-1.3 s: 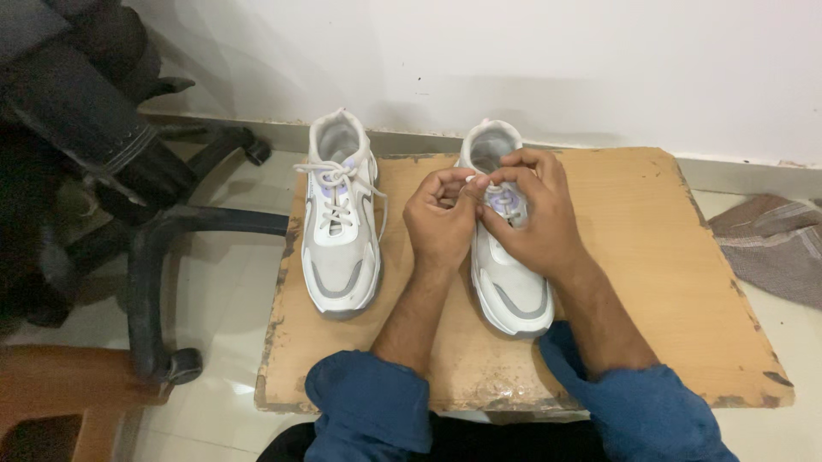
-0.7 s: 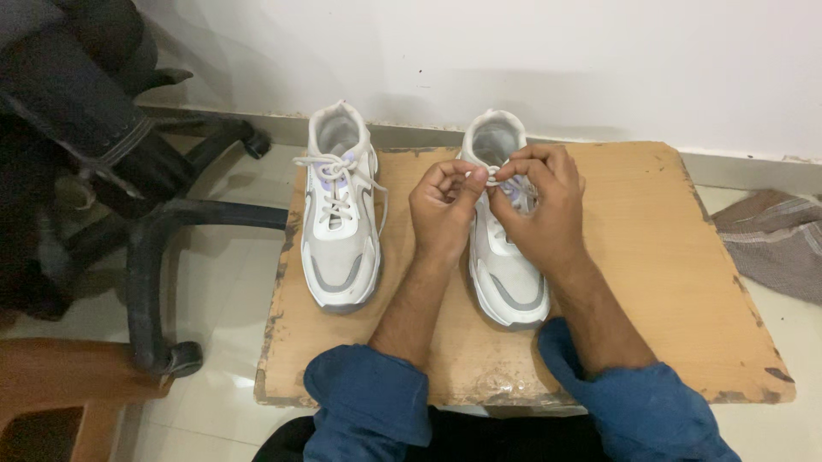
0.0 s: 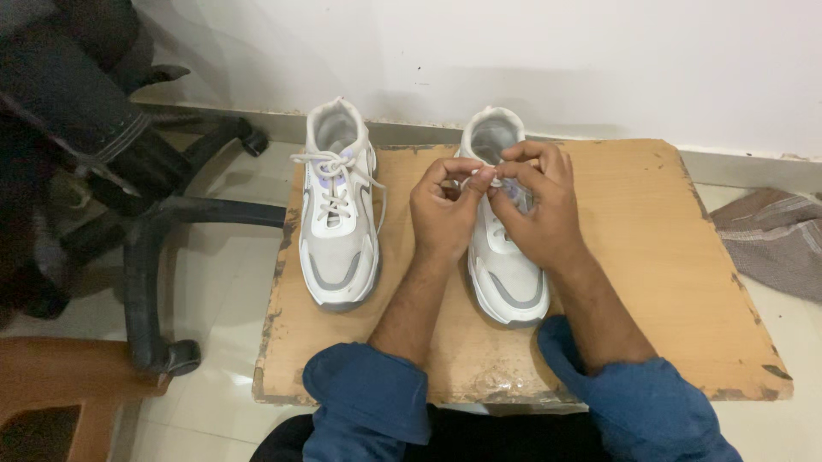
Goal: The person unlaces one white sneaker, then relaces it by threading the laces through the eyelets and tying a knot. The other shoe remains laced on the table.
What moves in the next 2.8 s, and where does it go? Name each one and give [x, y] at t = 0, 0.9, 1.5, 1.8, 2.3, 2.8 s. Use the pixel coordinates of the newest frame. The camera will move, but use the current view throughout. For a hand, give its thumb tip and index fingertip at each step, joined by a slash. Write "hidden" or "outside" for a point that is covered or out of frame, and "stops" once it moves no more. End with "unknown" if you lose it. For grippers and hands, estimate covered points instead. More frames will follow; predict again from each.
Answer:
white shoelace: [496, 177] [497, 173] [502, 166] [498, 165] [499, 170] [496, 157]
left hand: [487, 173]/[479, 171] [472, 171]/[469, 181] [450, 168]/[449, 174] [455, 167]/[447, 172] [482, 192]/[462, 160] [490, 196]/[457, 152]
right hand: [491, 191]/[494, 171] [516, 166]/[509, 155] [565, 157]/[553, 159] [562, 154]/[546, 156] [528, 168]/[530, 145] [510, 184]/[523, 146]

